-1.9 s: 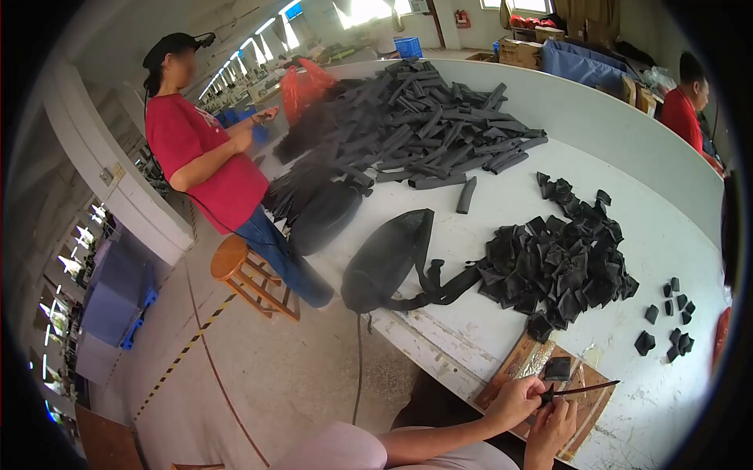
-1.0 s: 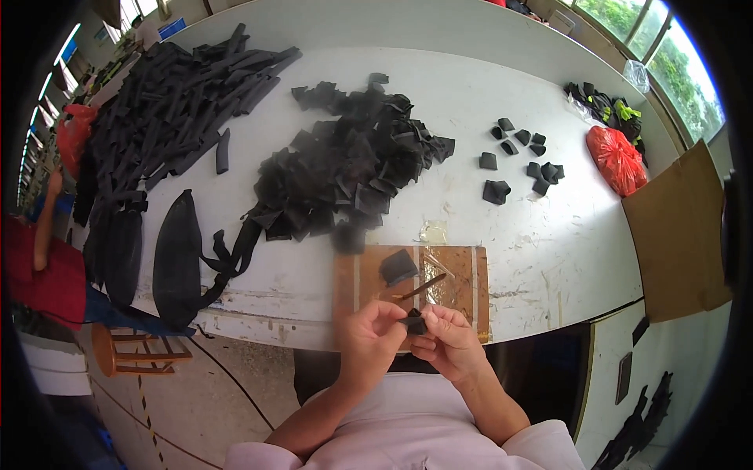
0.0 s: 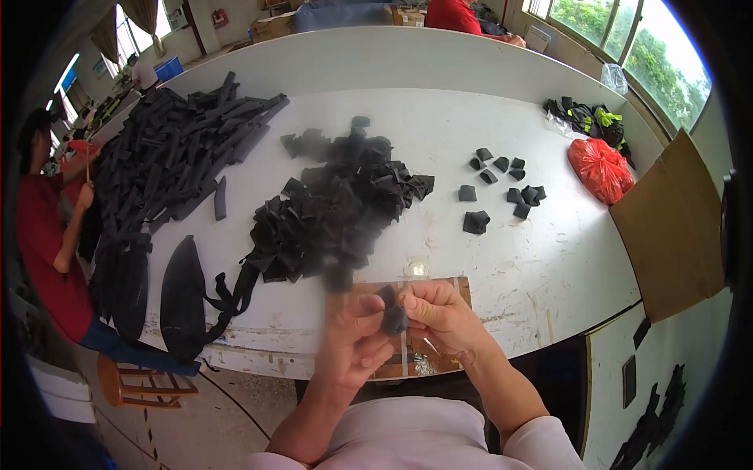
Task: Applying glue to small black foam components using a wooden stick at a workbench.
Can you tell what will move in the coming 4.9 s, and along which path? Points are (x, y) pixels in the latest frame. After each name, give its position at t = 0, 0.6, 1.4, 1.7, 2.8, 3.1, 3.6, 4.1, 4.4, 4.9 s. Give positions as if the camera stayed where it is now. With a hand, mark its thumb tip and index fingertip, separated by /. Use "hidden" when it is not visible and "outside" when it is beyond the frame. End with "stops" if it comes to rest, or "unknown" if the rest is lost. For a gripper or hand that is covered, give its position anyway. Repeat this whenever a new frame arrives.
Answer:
small black foam piece: (394, 320) (396, 317) (384, 312) (388, 312) (409, 346) (401, 357) (397, 354) (486, 244) stops
left hand: (371, 313)/(379, 299) (382, 305)/(381, 285) (355, 309)/(361, 301) (368, 312)/(371, 302) (398, 360)/(393, 352) (391, 363)/(378, 359) (385, 358)/(384, 351) (393, 307)/(389, 293) (384, 307)/(383, 307) (384, 315)/(384, 309)
right hand: (406, 296)/(405, 315) (404, 296)/(403, 310) (399, 315)/(405, 304) (402, 320)/(408, 308) (423, 353)/(410, 373) (409, 378)/(423, 362) (408, 367)/(409, 365) (505, 255)/(498, 258) (402, 401)/(413, 407) outside

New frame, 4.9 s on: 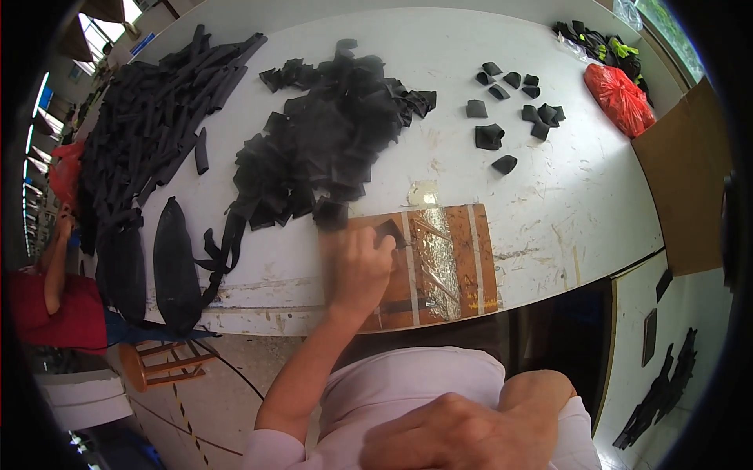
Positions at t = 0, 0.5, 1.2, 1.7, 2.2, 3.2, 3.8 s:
small black foam piece: (389, 234) (392, 306) (420, 341) (414, 341) (415, 341) (406, 328) (407, 305)
left hand: (387, 254)/(386, 247) (378, 309)/(381, 304) (396, 331)/(403, 322) (392, 336)/(398, 329) (386, 333)/(393, 328) (395, 331)/(394, 325) (410, 307)/(404, 299)
right hand: outside (406, 316)/(411, 297) (420, 316)/(417, 322) (413, 320)/(410, 324) (410, 322)/(409, 325) (405, 326)/(409, 313) (429, 302)/(425, 297)

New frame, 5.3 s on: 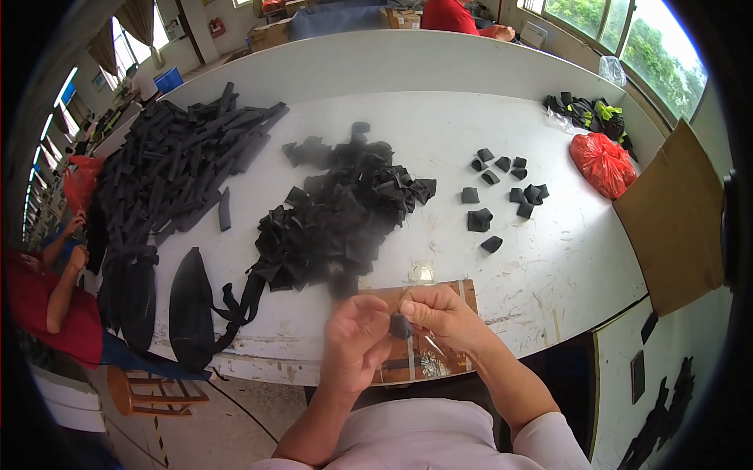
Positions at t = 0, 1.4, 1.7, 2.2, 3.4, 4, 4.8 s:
small black foam piece: (400, 325) (410, 320) (414, 318) (427, 313) (493, 228) stops
small black foam piece: hidden hidden hidden hidden (322, 353) (369, 381) (387, 384)
left hand: (382, 321)/(381, 306) (397, 323)/(400, 313) (399, 319)/(400, 311) (372, 316)/(365, 300) (319, 354)/(310, 328) (360, 391)/(356, 371) (376, 393)/(377, 384)
right hand: (404, 303)/(406, 324) (406, 327)/(411, 322) (410, 323)/(416, 319) (420, 318)/(432, 318) (363, 361)/(363, 360) (373, 358)/(377, 357) (373, 363)/(374, 360)

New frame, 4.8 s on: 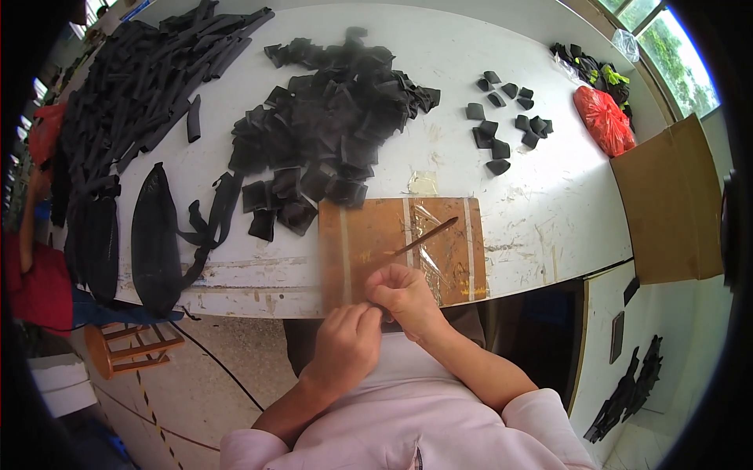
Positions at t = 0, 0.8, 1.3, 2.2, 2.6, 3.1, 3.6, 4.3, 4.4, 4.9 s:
small black foam piece: (386, 315) (369, 299) (377, 289) (395, 232) (397, 237) (378, 228) (397, 235) (491, 199) (535, 116) (501, 141)
small black foam piece: (262, 224) (262, 224) (262, 224) (262, 224) (262, 224) (262, 224) (262, 224) (262, 224) (262, 225) (374, 293)
left hand: (372, 326)/(376, 315) (362, 309)/(362, 304) (368, 296)/(366, 288) (381, 232)/(395, 213) (421, 226)/(418, 188) (368, 210)/(372, 218) (422, 239)/(419, 217) (302, 233)/(289, 222) (279, 235)/(263, 222) (351, 302)/(357, 292)
right hand: (368, 289)/(369, 286) (387, 285)/(392, 284) (389, 294)/(393, 285) (439, 200)/(433, 233) (439, 206)/(431, 216) (424, 245)/(442, 212) (437, 243)/(440, 229) (498, 188)/(489, 193) (528, 148)/(512, 149) (378, 276)/(372, 288)

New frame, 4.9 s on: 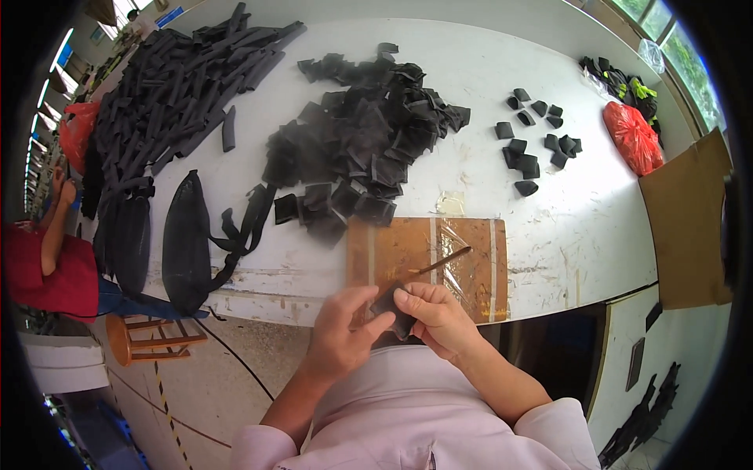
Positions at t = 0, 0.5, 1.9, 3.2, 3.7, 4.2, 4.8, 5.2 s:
small black foam piece: (394, 310) (417, 309) (437, 284) (413, 259) (422, 257) (431, 254) (468, 257) (600, 151)
left hand: (372, 317)/(379, 308) (404, 313)/(403, 309) (421, 273)/(428, 253) (394, 251)/(396, 250) (425, 258)/(425, 246) (442, 261)/(444, 246) (447, 253)/(452, 246) (303, 220)/(290, 208)
right hand: (400, 294)/(394, 305) (423, 290)/(414, 297) (475, 253)/(458, 283) (449, 265)/(454, 245) (453, 266)/(454, 247) (454, 262)/(454, 249) (453, 265)/(452, 254) (556, 201)/(523, 201)

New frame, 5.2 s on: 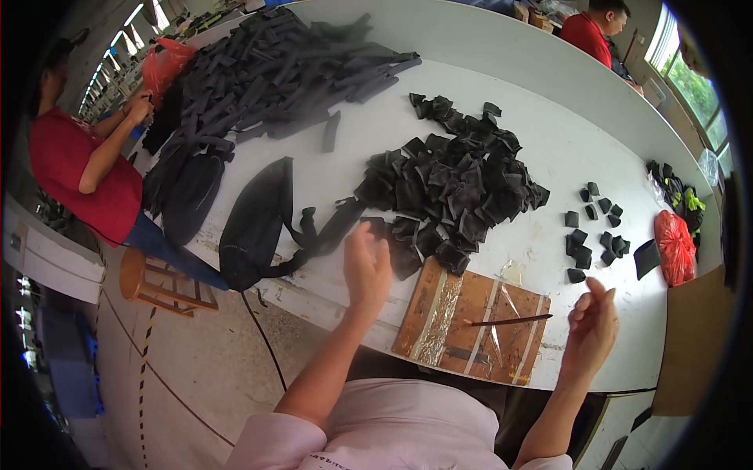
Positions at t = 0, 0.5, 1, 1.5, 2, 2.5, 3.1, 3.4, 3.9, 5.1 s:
small black foam piece: (646, 258) (601, 282) stops
small black foam piece: (372, 227) (393, 278) (486, 354) (479, 359) (474, 354) (484, 348) (527, 352) (530, 340) (518, 319) (522, 317)
left hand: (388, 244)/(379, 229) (385, 288)/(385, 279) (461, 363)/(466, 346) (470, 357)/(469, 351) (466, 353)/(464, 351) (480, 352)/(481, 341) (511, 349)/(513, 340) (501, 316)/(516, 306) (516, 300)/(523, 266) (497, 308)/(491, 301)
right hand: (607, 295)/(582, 288) (431, 347)/(428, 348) (497, 340)/(489, 345) (488, 343)/(484, 345) (475, 359)/(490, 346) (492, 345)/(492, 344) (544, 335)/(530, 346) (556, 318)/(537, 330) (535, 301)/(518, 310) (531, 334)/(545, 320)

